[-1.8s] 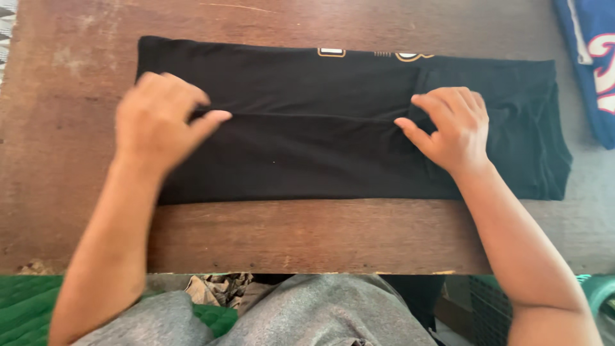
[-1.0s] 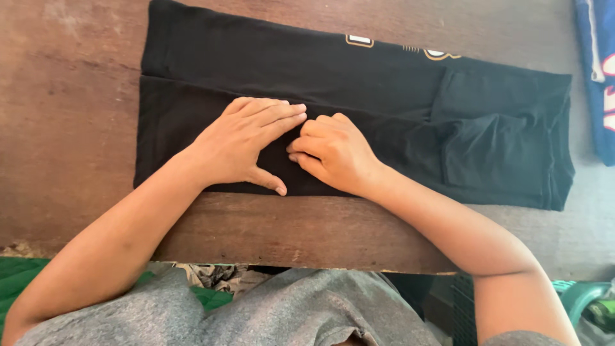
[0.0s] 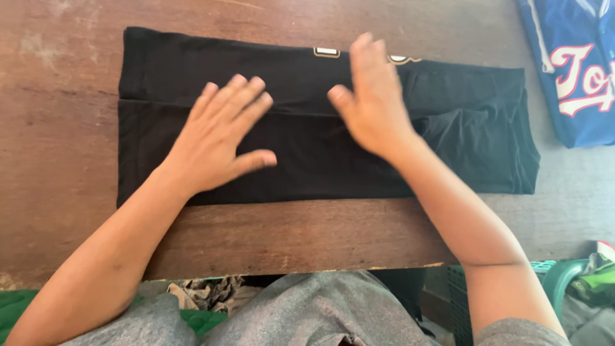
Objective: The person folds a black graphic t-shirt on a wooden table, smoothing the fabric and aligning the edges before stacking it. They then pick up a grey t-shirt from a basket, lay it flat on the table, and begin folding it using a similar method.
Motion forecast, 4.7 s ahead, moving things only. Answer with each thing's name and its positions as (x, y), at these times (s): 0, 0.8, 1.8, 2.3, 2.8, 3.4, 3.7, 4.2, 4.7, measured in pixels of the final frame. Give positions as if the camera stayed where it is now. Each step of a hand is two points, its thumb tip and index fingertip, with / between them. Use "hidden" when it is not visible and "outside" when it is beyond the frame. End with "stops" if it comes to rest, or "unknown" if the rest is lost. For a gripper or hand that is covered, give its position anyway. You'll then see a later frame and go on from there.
left hand: (273, 160)/(264, 97) (243, 103)/(218, 56) (220, 88)/(206, 39) (175, 57)/(145, 26) (138, 35)/(132, 35) (220, 89)/(209, 49) (221, 88)/(211, 49) (245, 79)/(237, 45) (382, 111)/(372, 67)
right hand: (337, 95)/(361, 45) (315, 112)/(336, 71) (266, 103)/(268, 57) (248, 102)/(249, 58) (249, 104)/(248, 59) (253, 102)/(251, 62) (358, 91)/(352, 60) (425, 87)/(426, 70) (425, 89)/(426, 70)

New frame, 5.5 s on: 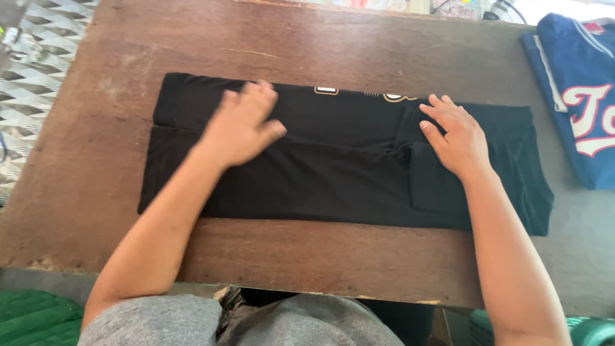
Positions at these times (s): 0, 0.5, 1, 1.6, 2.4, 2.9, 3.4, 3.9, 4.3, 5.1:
black graphic t-shirt: (346, 156) (346, 156) (346, 156) (346, 156) (346, 156) (346, 156) (346, 156) (332, 157) (331, 158) (450, 157)
left hand: (280, 128)/(269, 91) (264, 121)/(251, 90) (247, 116)/(237, 82) (270, 132)/(264, 96) (256, 129)/(240, 90) (306, 180)/(318, 139) (241, 127)/(227, 87) (177, 95)/(163, 83) (178, 76)/(167, 60) (530, 84)/(533, 74)
right hand: (424, 124)/(425, 106) (425, 124)/(426, 106) (426, 123)/(427, 105) (428, 123)/(428, 107) (390, 144)/(393, 120) (348, 175)/(343, 162) (306, 175)/(306, 172) (185, 226)/(193, 200) (198, 187)/(171, 163) (539, 206)/(545, 196)

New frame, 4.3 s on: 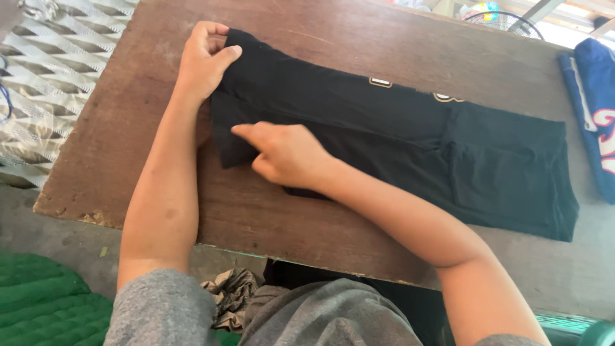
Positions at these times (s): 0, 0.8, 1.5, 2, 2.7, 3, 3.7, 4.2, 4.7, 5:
black graphic t-shirt: (384, 140) (477, 154) (472, 156) (479, 151) (496, 153) (495, 152) (495, 152) (500, 152) (510, 146) (520, 146)
left hand: (235, 49)/(225, 31) (565, 91)/(566, 83) (555, 109)/(547, 107) (558, 122)/(556, 115) (480, 169)/(490, 124) (480, 168)/(488, 121) (423, 74)/(421, 73) (414, 83)/(412, 81) (416, 80)/(415, 81) (427, 92)/(434, 76)
right hand: (258, 156)/(236, 130) (566, 203)/(571, 195) (571, 209)/(589, 198) (577, 208)/(596, 195) (569, 202)/(571, 202) (575, 200)/(578, 194) (463, 196)/(465, 179) (410, 196)/(427, 135) (426, 153)/(443, 115) (435, 146)/(450, 111)

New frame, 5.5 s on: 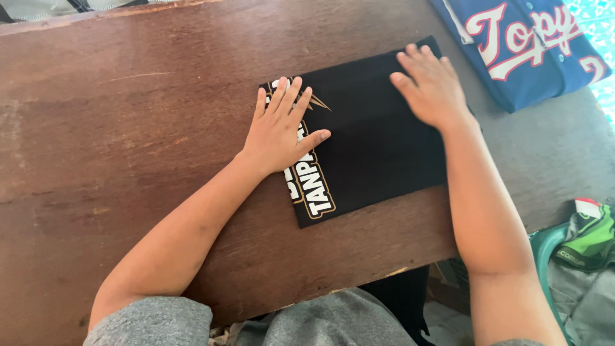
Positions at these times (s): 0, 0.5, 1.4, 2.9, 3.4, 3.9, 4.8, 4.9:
black graphic t-shirt: (370, 131) (369, 132) (327, 129) (343, 139) (391, 171) (374, 174) (319, 146) (319, 146)
left hand: (326, 136)/(307, 89) (338, 173)/(347, 139) (254, 78)/(268, 69) (324, 218)/(337, 204) (280, 137)/(285, 124) (238, 33)/(237, 37) (239, 67)/(227, 57) (238, 66)/(226, 55)
right hand: (395, 77)/(402, 54) (398, 81)/(407, 56) (401, 100)/(424, 111) (433, 142)/(421, 126) (491, 113)/(482, 98) outside (360, 56)/(370, 44) (360, 57)/(371, 44)

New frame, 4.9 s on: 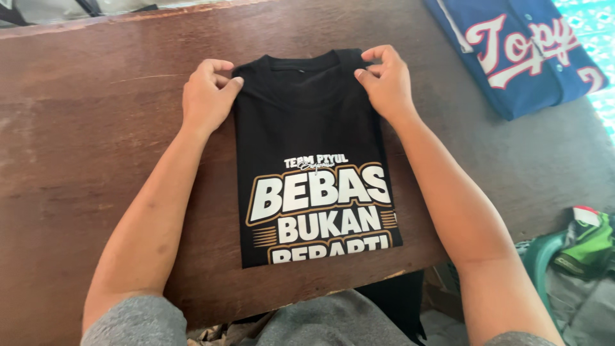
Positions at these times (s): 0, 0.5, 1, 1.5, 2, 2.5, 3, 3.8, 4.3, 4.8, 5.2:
black graphic t-shirt: (313, 159) (313, 151) (315, 154) (316, 158) (323, 159) (327, 163) (326, 157) (321, 151) stops
left hand: (236, 76)/(224, 65) (238, 80)/(224, 62) (242, 81)/(228, 64) (246, 85)/(231, 65) (366, 82)/(375, 83) (354, 60)/(361, 56) (365, 78)/(366, 82) (356, 50)/(362, 47) (358, 34)/(355, 34) (356, 37)/(351, 36) (361, 56)/(346, 46)
right hand: (359, 69)/(370, 56) (361, 72)/(368, 63) (361, 86)/(376, 77) (364, 111)/(379, 111) (377, 155)/(385, 165) (380, 178)/(383, 180) (393, 175)/(389, 186) (392, 107)/(388, 119) (368, 62)/(373, 71) (366, 79)/(374, 86) (364, 83)/(375, 86)

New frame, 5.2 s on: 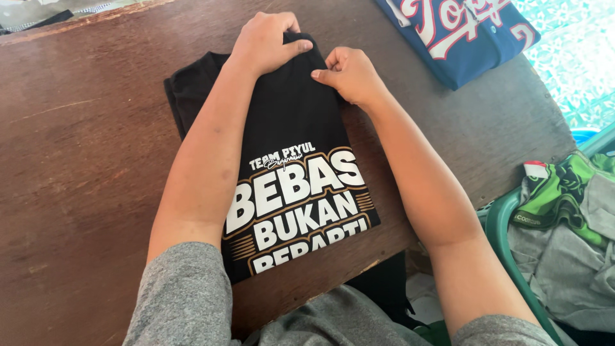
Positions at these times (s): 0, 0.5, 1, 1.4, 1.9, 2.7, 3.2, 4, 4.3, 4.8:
left hand: (308, 45)/(292, 36) (310, 46)/(286, 36) (310, 49)/(286, 34) (312, 48)/(286, 34) (322, 50)/(310, 30) (193, 68)/(187, 54) (189, 78)/(177, 64) (174, 71)/(175, 59) (172, 72)/(169, 51) (239, 119)/(232, 76)
right hand: (316, 73)/(328, 75) (320, 59)/(331, 64) (273, 116)/(289, 80) (298, 160)/(315, 113) (320, 194)/(343, 143) (302, 192)/(314, 143) (201, 203)/(190, 146) (204, 216)/(188, 164) (217, 189)/(201, 170) (253, 86)/(252, 49)

